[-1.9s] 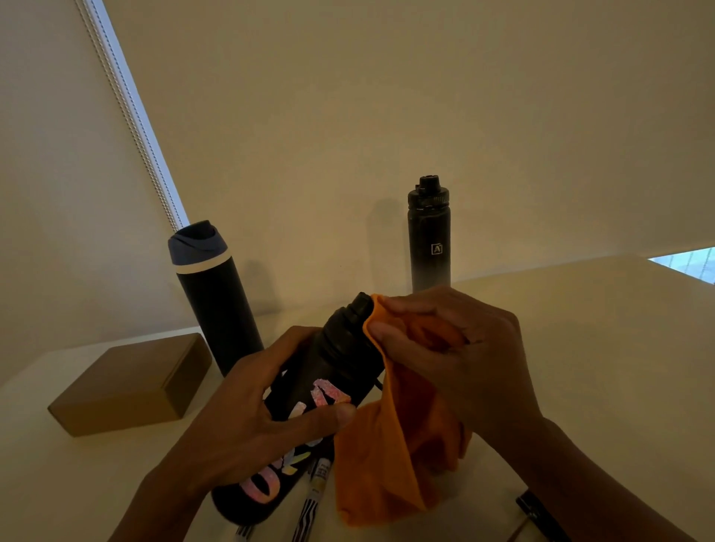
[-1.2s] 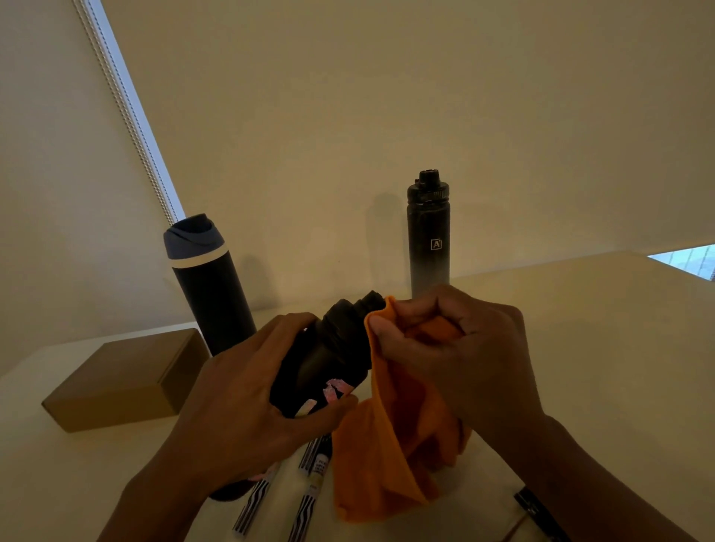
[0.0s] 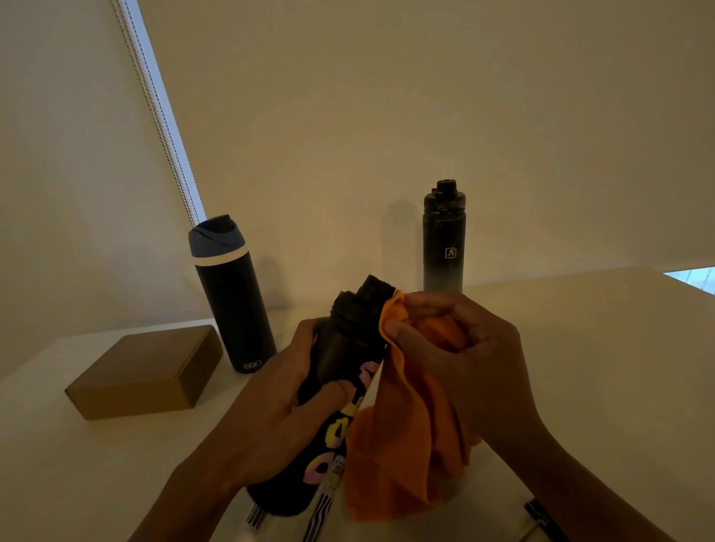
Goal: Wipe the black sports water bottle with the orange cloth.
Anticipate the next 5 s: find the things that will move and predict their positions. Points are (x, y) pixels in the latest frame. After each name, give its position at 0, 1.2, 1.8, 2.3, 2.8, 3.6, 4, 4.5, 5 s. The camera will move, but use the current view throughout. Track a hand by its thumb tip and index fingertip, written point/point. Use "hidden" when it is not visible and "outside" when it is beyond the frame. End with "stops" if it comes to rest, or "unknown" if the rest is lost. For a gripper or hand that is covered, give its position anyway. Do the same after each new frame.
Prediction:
black sports bottle with colorful letters: (326, 397) (317, 377) (319, 307) (314, 301) (319, 280) stops
orange cloth: (407, 422) (378, 462) (365, 438) (370, 441) (366, 449) (377, 442) (368, 469) (377, 441) (374, 440)
left hand: (350, 384)/(345, 331) (306, 304)/(335, 321) (288, 263)/(326, 272) (310, 267)/(318, 280) (311, 245)/(310, 254) (313, 248)/(316, 255) (308, 249)/(312, 259) (309, 250)/(317, 256) (306, 247)/(306, 258)
right hand: (401, 331)/(412, 293) (367, 362)/(354, 332) (372, 362)/(385, 307) (374, 356)/(380, 324) (359, 364)/(365, 325) (389, 342)/(404, 324) (348, 385)/(364, 337) (378, 361)/(403, 315) (375, 370)/(388, 327)

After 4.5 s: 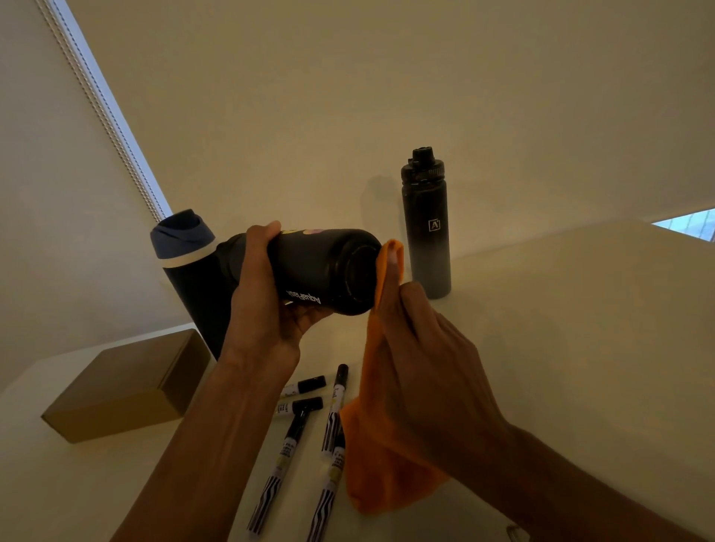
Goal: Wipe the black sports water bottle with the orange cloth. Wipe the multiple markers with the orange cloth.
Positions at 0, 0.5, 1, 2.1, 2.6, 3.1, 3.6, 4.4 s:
black sports bottle with colorful letters: (302, 268) (298, 270) (294, 266) (302, 264) (310, 269) (318, 271) (324, 273) (317, 276)
orange cloth: (374, 430) (369, 433) (373, 437) (408, 415) (403, 416) (416, 416) (417, 412) (403, 421)
striped marker with black cap: (293, 408) (293, 408) (293, 408) (293, 408) (293, 408) (293, 408) (293, 408) (272, 417)
left hand: (280, 237)/(292, 244) (277, 234)/(280, 246) (272, 228)/(283, 242) (316, 234)/(282, 228) (349, 270)/(294, 232) (352, 276)/(300, 248) (351, 282)/(303, 264) (279, 410)/(273, 394)
right hand: (367, 347)/(389, 295) (363, 357)/(372, 311) (364, 365)/(351, 327) (424, 304)/(414, 294) (410, 309)/(398, 293) (431, 297)/(430, 291) (437, 282)/(451, 274) (393, 335)/(393, 326)

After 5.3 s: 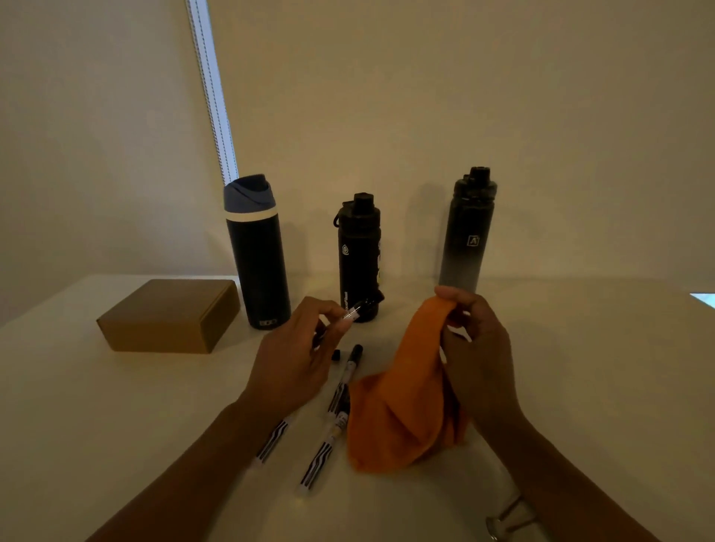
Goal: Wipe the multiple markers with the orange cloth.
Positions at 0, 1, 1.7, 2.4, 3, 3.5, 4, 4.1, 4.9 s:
striped marker with black cap: (344, 321) (350, 326) (360, 342) (355, 339) (367, 344) (364, 340) (363, 342) (363, 343) (373, 336)
left hand: (342, 321)/(340, 313) (345, 323)/(349, 322) (356, 335)/(363, 349) (351, 330)/(360, 340) (364, 337)/(371, 340) (364, 339)/(369, 341) (365, 341)/(367, 338) (367, 342)/(369, 339) (361, 340)/(365, 345)
right hand: (444, 323)/(445, 291) (420, 327)/(414, 302) (411, 336)/(416, 321) (400, 340)/(409, 312) (410, 333)/(414, 317) (399, 338)/(407, 315) (408, 333)/(412, 314) (405, 338)/(409, 317) (421, 325)/(428, 304)

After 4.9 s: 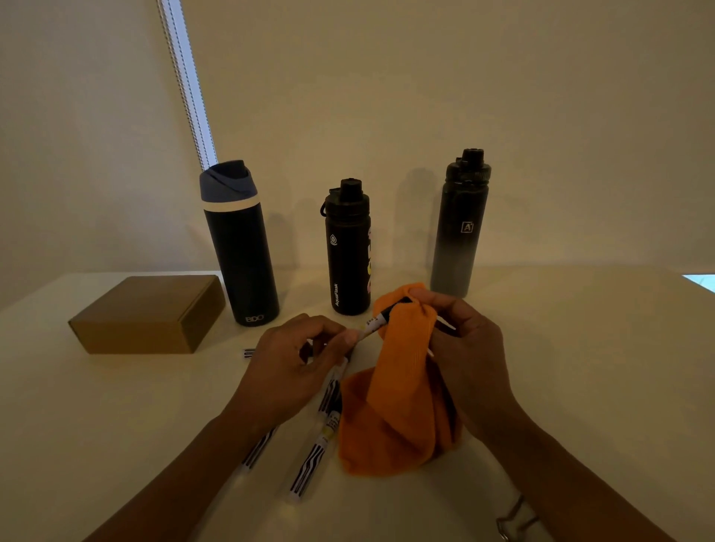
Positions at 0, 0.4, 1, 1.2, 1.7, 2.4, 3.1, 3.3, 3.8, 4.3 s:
orange cloth: (398, 391) (399, 390) (398, 389) (402, 388) (401, 392) (401, 389) (402, 385) (400, 386) (401, 381) (403, 377)
left hand: (350, 335)/(354, 340) (353, 338)/(354, 341) (356, 341)/(353, 339) (359, 339)/(354, 338) (358, 338)/(350, 333) (367, 348)/(357, 334) (354, 332)/(356, 333) (353, 332)/(355, 328) (353, 330)/(353, 323) (367, 335)/(360, 325)
right hand: (414, 317)/(420, 295) (414, 316)/(421, 289) (411, 319)/(419, 293) (421, 313)/(427, 295) (422, 316)/(422, 301) (430, 311)/(431, 296) (430, 310)/(430, 291) (417, 313)/(425, 293) (427, 310)/(427, 295) (431, 305)/(432, 290)

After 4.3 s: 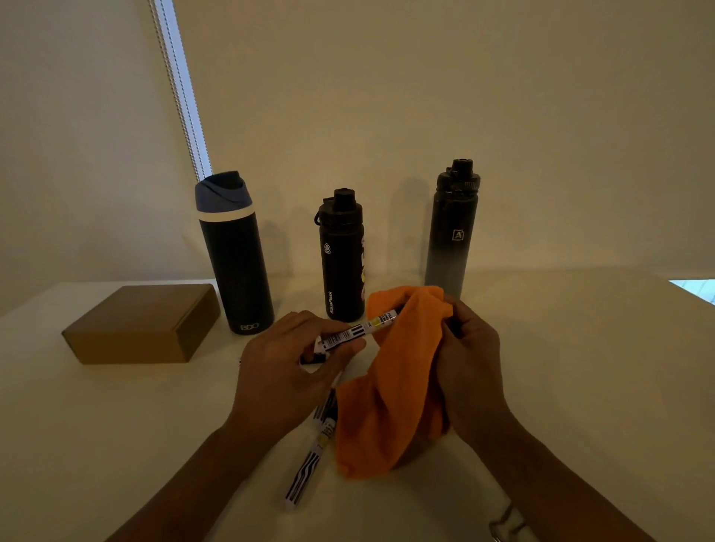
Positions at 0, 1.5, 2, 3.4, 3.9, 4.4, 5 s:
orange cloth: (397, 382) (393, 372) (391, 382) (361, 416) (361, 419) (366, 418) (370, 417)
striped marker with black cap: (363, 327) (374, 291) (399, 324) (346, 359) (345, 358) (352, 358) (346, 350)
left hand: (360, 342)/(353, 332) (328, 316)/(336, 326) (331, 315)/(332, 345) (327, 326)/(331, 334) (319, 330)/(328, 333) (325, 331)/(331, 337) (308, 319)/(315, 330)
right hand: (423, 312)/(423, 297) (430, 310)/(423, 300) (415, 314)/(411, 302) (363, 377)/(350, 356) (359, 375)/(353, 352) (363, 382)/(359, 345) (372, 376)/(367, 342)

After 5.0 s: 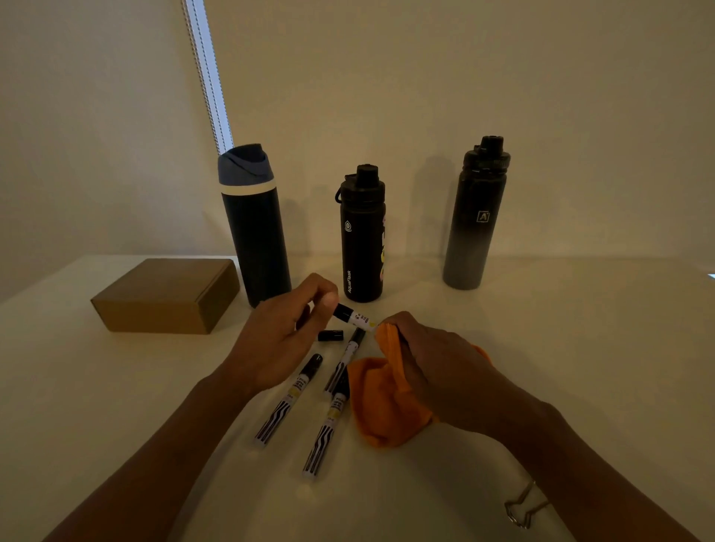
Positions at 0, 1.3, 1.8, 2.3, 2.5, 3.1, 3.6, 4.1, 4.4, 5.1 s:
orange cloth: (388, 394) (411, 380) (411, 379) (409, 378) (409, 378) (405, 378) (408, 377) stops
striped marker with black cap: (369, 325) (370, 315) (304, 307) (296, 323) (321, 323) stops
striped marker with black cap: (324, 335) (324, 335) (324, 335) (324, 335) (291, 336) (357, 319) (358, 318) (365, 325) (367, 321) (374, 317)
left hand: (329, 294)/(335, 306) (331, 310)/(335, 319) (285, 303)/(275, 297) (302, 320)/(293, 307) (304, 338)/(301, 324) (356, 326)/(357, 311) (360, 323)/(360, 313) (373, 329)/(370, 318) (376, 324)/(371, 315) (370, 322)/(365, 318)
right hand: (391, 354)/(386, 321) (428, 307)/(418, 307) (434, 297)/(429, 291) (426, 299)/(427, 286) (425, 301)/(426, 285) (413, 304)/(417, 280) (421, 301)/(428, 278) (415, 307)/(422, 292) (423, 308)/(426, 291) (430, 294)/(417, 295)

